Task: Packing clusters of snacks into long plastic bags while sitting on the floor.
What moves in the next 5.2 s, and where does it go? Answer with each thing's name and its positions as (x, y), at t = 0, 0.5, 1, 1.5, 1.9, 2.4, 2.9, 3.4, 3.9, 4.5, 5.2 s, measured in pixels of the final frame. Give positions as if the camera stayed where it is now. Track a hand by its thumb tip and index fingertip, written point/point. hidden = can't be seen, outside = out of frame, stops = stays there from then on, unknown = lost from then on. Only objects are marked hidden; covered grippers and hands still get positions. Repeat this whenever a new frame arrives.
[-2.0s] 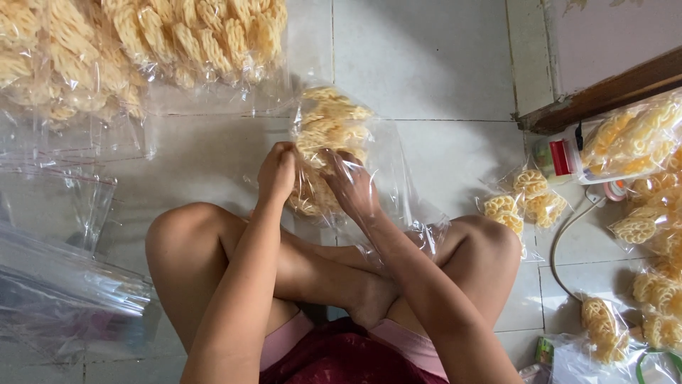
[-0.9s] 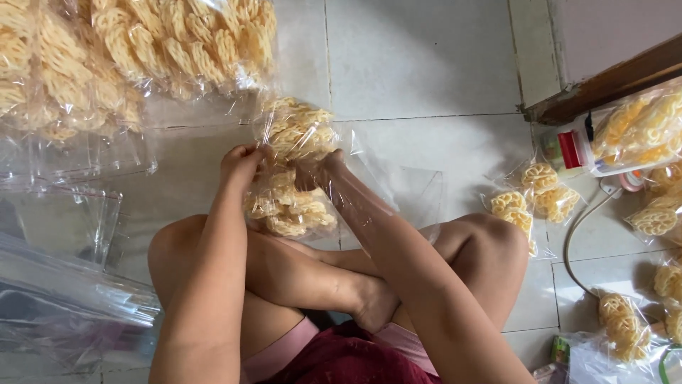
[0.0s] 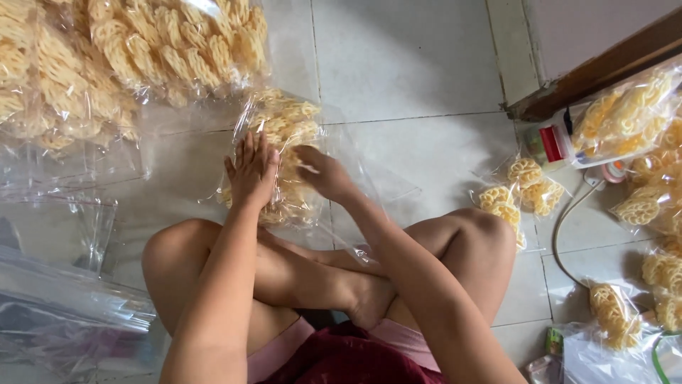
large clear plastic bag partly filled with yellow crackers: (280, 158) (274, 154) (280, 156) (288, 141) (282, 139) (284, 137) (284, 138) (284, 140) (274, 136) (319, 146) (336, 110)
left hand: (280, 150)/(266, 133) (333, 174)/(317, 141) (250, 181)/(209, 194) (276, 164)/(248, 192) (284, 168)/(255, 203) (280, 173)/(255, 206) (252, 170)/(248, 212) (240, 162)/(244, 189) (286, 175)/(253, 205) (304, 176)/(284, 183) (340, 145)/(333, 111)
right hand: (293, 173)/(293, 148) (303, 187)/(307, 181) (305, 214)/(299, 201) (305, 181)/(308, 162) (314, 181)/(312, 157) (302, 196)/(311, 182) (308, 197)/(308, 187) (333, 168)/(337, 169) (301, 178)/(303, 160) (385, 179)/(386, 164) (362, 172)/(359, 161)

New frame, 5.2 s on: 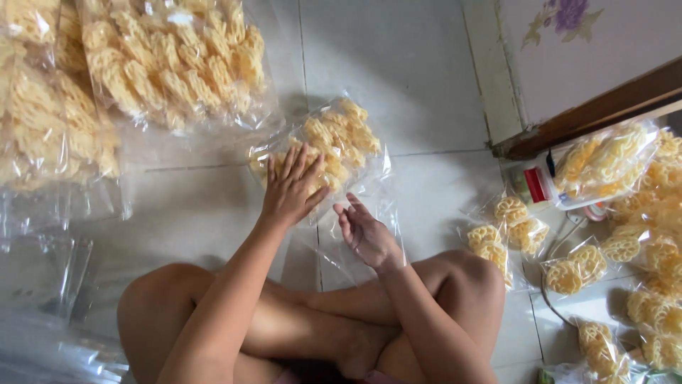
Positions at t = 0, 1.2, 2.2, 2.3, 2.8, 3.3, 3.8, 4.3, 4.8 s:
large clear plastic bag partly filled with yellow crackers: (324, 153) (317, 145) (306, 143) (305, 142) (312, 135) (312, 136) (308, 136) (308, 132) (309, 129)
left hand: (328, 189)/(321, 155) (334, 173)/(329, 139) (265, 130)/(263, 112) (255, 129)/(251, 116) (308, 147)/(296, 123) (342, 181)/(332, 146) (267, 151)/(251, 163) (283, 148)/(254, 161) (286, 150)/(259, 163)
right hand: (349, 212)/(347, 200) (342, 147)/(346, 145) (311, 197)/(323, 181) (304, 193)/(315, 183) (316, 192)/(327, 177) (310, 206)/(315, 197) (297, 192)/(310, 169) (312, 181)/(315, 159) (311, 184)/(318, 161)

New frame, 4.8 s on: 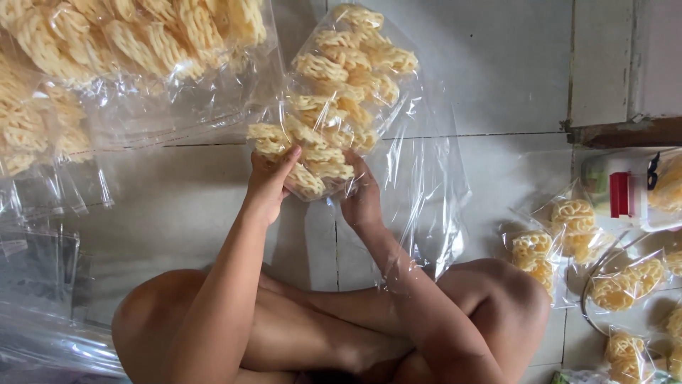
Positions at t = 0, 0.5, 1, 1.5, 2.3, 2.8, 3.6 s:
large clear plastic bag partly filled with yellow crackers: (335, 105) (337, 106) (334, 104) (335, 104) (317, 118) (309, 147) (322, 175)
left hand: (304, 142)/(268, 143) (252, 126)/(272, 123) (284, 125)/(245, 126) (292, 130)/(255, 124) (276, 146)/(229, 149) (269, 177)/(224, 162) (381, 294)/(390, 264)
right hand: (334, 178)/(344, 149) (334, 173)/(349, 149) (332, 180)/(346, 158) (346, 188)/(367, 133) (317, 192)/(325, 156) (292, 221)/(299, 205) (301, 213)/(318, 182)

